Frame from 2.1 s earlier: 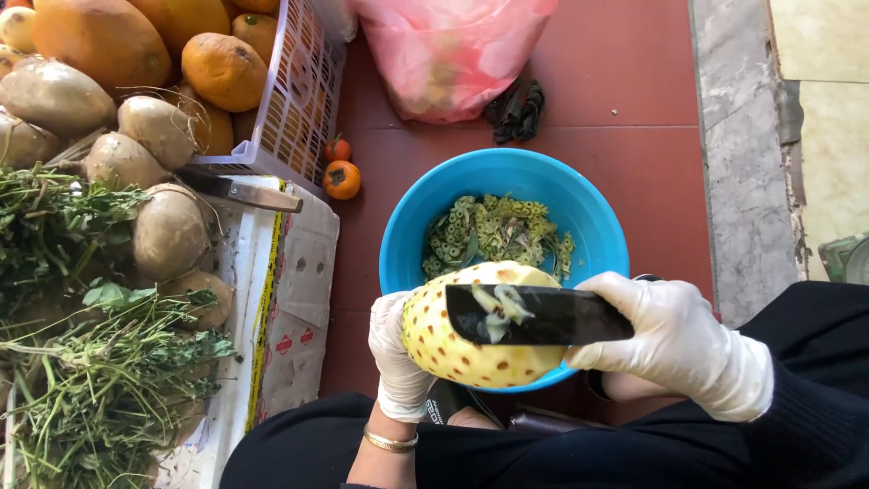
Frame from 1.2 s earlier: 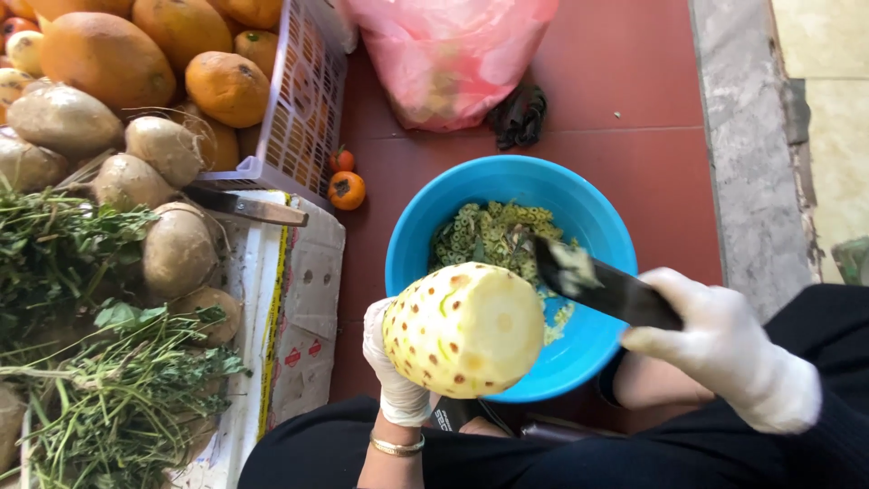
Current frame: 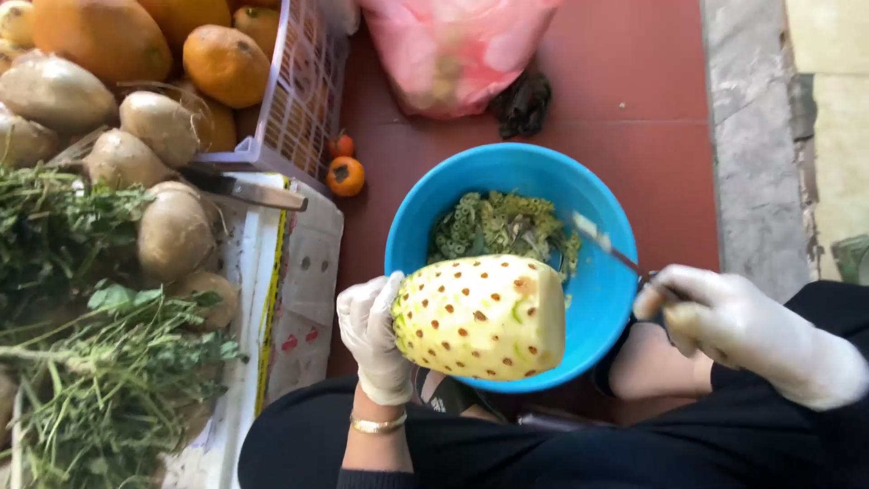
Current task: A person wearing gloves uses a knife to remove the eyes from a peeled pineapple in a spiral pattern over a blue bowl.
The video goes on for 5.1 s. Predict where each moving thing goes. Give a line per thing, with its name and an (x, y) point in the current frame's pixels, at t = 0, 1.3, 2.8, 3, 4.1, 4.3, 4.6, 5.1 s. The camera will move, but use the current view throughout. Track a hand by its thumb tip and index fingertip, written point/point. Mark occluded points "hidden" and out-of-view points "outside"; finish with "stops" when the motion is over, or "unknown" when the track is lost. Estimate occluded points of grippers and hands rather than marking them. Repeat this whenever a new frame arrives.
peeled pineapple: (478, 316) (392, 243) (437, 203) (452, 204) (483, 204) (485, 196) (488, 193) (495, 194)
large dark-bladed knife with reddish wooden handle: (648, 278) (637, 257) hidden (680, 266) (587, 269) (582, 254) (580, 248) (578, 255)
left hand: (417, 299)/(403, 274) (387, 288)/(378, 272) (479, 290)/(467, 279) (478, 288)/(474, 270) (471, 296)/(473, 262) (470, 282)/(471, 256) (469, 274)/(473, 255) (474, 273)/(477, 258)
right hand: (677, 319)/(646, 318) (630, 252)/(635, 253) (625, 277)/(614, 261) (669, 258)/(641, 248) (572, 269)/(578, 276) (570, 255)/(573, 265) (571, 252)/(574, 261) (568, 259)/(575, 270)

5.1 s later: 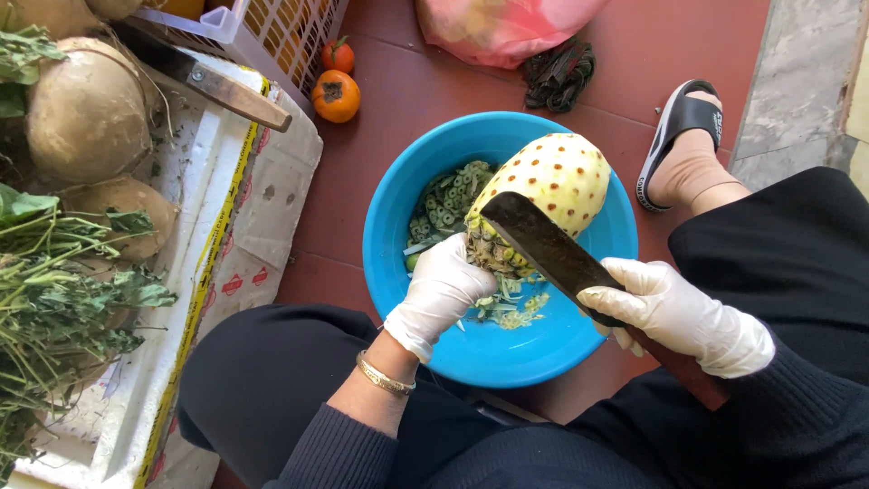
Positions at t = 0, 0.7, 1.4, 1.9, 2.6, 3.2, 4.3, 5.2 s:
peeled pineapple: (540, 201) (544, 207) (543, 221) (532, 212) (524, 193) (533, 207) (526, 197) (536, 201)
large dark-bladed knife with reddish wooden handle: (603, 297) (596, 298) (558, 288) (538, 282) (589, 305) (567, 297) (583, 296) (576, 303)
left hand: (488, 283)/(492, 265) (488, 293)/(489, 272) (516, 311)/(502, 272) (513, 290)/(498, 274) (489, 279)/(485, 260) (498, 278)/(484, 266) (480, 263)/(477, 254) (485, 267)/(480, 252)
right hand: (591, 298)/(593, 311) (582, 301)/(583, 315) (539, 288)/(560, 297) (541, 299)/(556, 296) (580, 300)/(573, 307) (552, 296)/(560, 310) (568, 294)/(579, 313) (566, 297)/(559, 309)

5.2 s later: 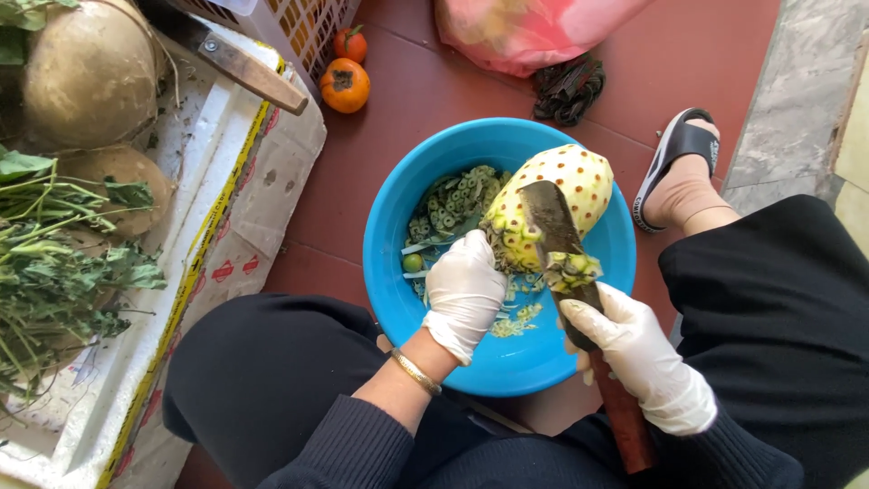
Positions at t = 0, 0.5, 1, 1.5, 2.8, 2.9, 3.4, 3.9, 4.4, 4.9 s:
peeled pineapple: (549, 206) (549, 212) (557, 220) (548, 214) (549, 211) (547, 208) (553, 214) (555, 219) (555, 220) (567, 230)
large dark-bladed knife with reddish wooden handle: (581, 311) (576, 306) (539, 286) (580, 311) (583, 320) (596, 321) (592, 322) (563, 305) (593, 322) (615, 330)
left hand: (492, 268)/(488, 253) (490, 266)/(488, 257) (492, 255)/(493, 257) (491, 259)/(486, 246) (510, 260)/(493, 253) (506, 266)/(490, 258) (497, 278)/(491, 263) (512, 278)/(494, 273) (503, 288)/(501, 276) (502, 294)/(504, 283)
right hand: (572, 305)/(564, 316) (562, 302)/(563, 314) (521, 274)/(534, 300) (568, 321)/(566, 307) (572, 333)/(573, 318) (583, 332)/(584, 324) (580, 330)/(582, 335) (548, 307)/(553, 312) (581, 336)/(576, 319) (603, 338)/(603, 344)

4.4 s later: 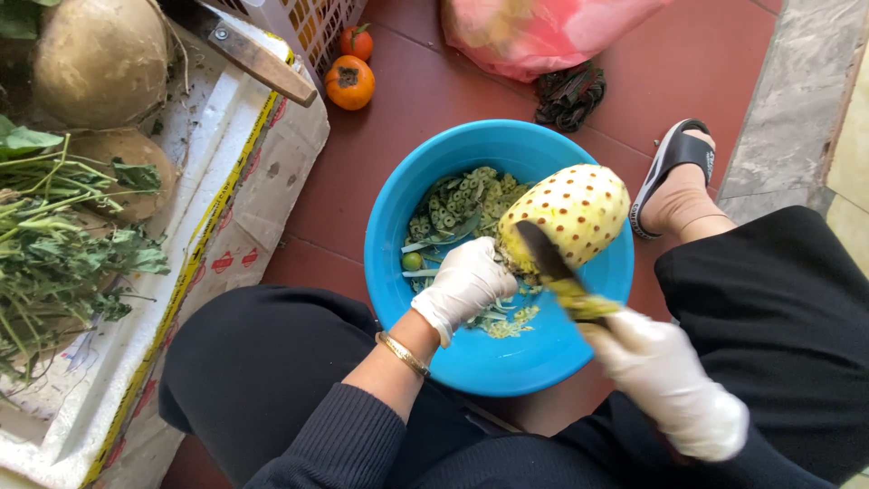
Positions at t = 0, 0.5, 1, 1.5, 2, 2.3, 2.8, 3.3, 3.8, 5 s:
peeled pineapple: (563, 220) (576, 230) (564, 228) (572, 233) (564, 234) (546, 225) (544, 220) (553, 210) (569, 217) (581, 237)
large dark-bladed knife with reddish wooden handle: (597, 322) (618, 331) (613, 328) (588, 311) (553, 294) (546, 283) (543, 286) (555, 291) (640, 333) (576, 304)
left hand: (510, 286)/(508, 274) (509, 291)/(511, 281) (503, 291)/(506, 279) (532, 277)/(513, 283) (522, 301)/(498, 259) (519, 296)/(497, 259) (517, 292)/(498, 260) (507, 300)/(518, 273) (506, 287)/(522, 270) (514, 313)/(523, 300)
right hand: (585, 335)/(580, 319) (607, 339)/(605, 345) (596, 330)/(600, 339) (577, 313)/(585, 331) (547, 302)/(561, 304) (538, 291)/(549, 274) (542, 290)/(550, 293) (555, 309)/(568, 302) (627, 329)/(622, 336) (562, 319)/(577, 309)

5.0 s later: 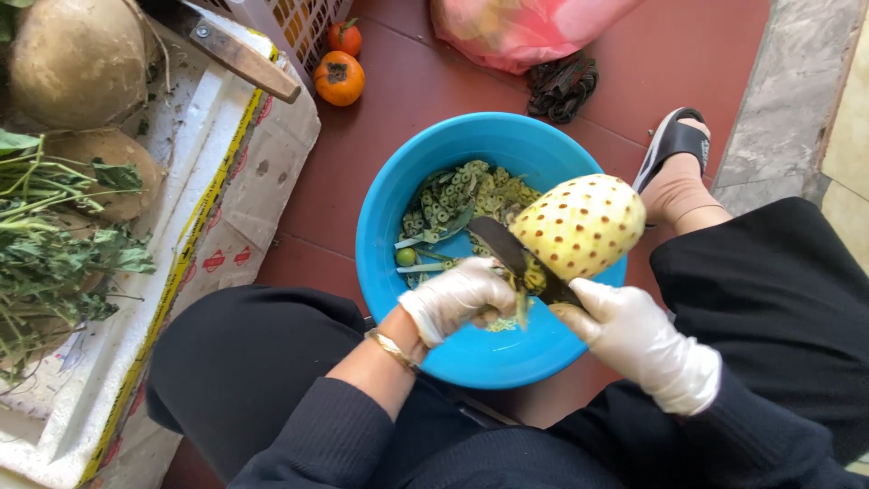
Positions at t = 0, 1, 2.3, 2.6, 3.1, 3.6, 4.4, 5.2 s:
peeled pineapple: (574, 232) (572, 226) (567, 217) (570, 218) (561, 212) (532, 187) (537, 187) (492, 144)
large dark-bladed knife with reddish wooden handle: (572, 300) (634, 313) (622, 300) (604, 294) (559, 285) (605, 298) (606, 303) (612, 324)
left hand: (509, 311)/(518, 297) (505, 304)/(509, 301) (510, 297)/(522, 299) (517, 299)/(526, 302) (527, 302)/(529, 290) (513, 277)/(510, 285) (507, 279)/(499, 265) (470, 250)/(470, 212)
right hand: (557, 315)/(573, 305) (621, 326)/(627, 340) (616, 319)/(615, 317) (593, 316)/(599, 304) (551, 297)/(561, 288) (595, 315)/(599, 294) (590, 317)/(592, 314) (603, 302)/(597, 313)

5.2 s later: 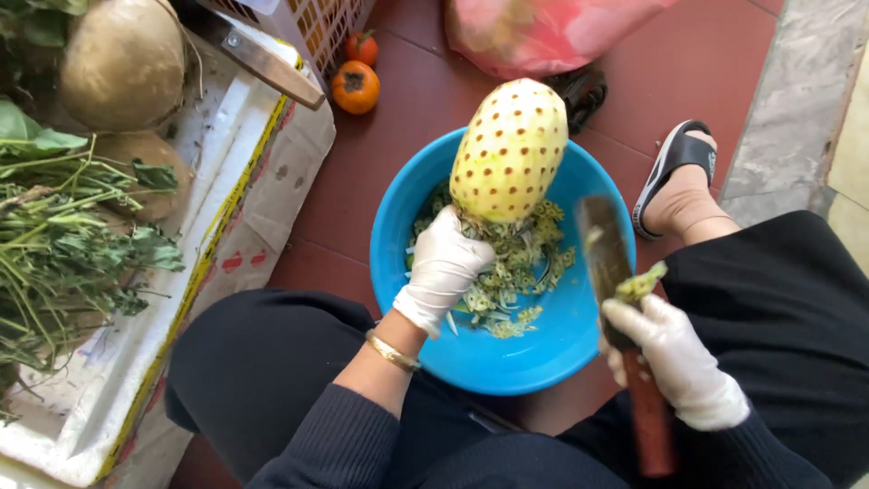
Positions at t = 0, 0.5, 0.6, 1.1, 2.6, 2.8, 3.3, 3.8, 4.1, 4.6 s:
peeled pineapple: (509, 152) (623, 240) (620, 248) (563, 221) (548, 209) (549, 209) (554, 213) (568, 227) (562, 222) (553, 208)
large dark-bladed knife with reddish wooden handle: (625, 330) (602, 265) (601, 271) (673, 273) (582, 309) (582, 306) (582, 303) (555, 288) (541, 279) (618, 312)
left hand: (486, 255)/(486, 218) (560, 331)/(560, 330) (559, 326)/(558, 315) (506, 285)/(500, 265) (490, 270)/(474, 254) (498, 267)/(475, 256) (507, 271)/(481, 262) (514, 279)/(492, 270) (521, 290)/(497, 276) (491, 281)/(489, 256)
right hand: (617, 308)/(609, 319) (633, 224)/(606, 254) (635, 224)/(609, 252) (688, 237)/(660, 232) (575, 321)/(575, 321) (579, 318)/(576, 315) (573, 311)/(578, 323) (546, 295)/(554, 309) (533, 284)/(546, 285) (607, 313)/(604, 325)

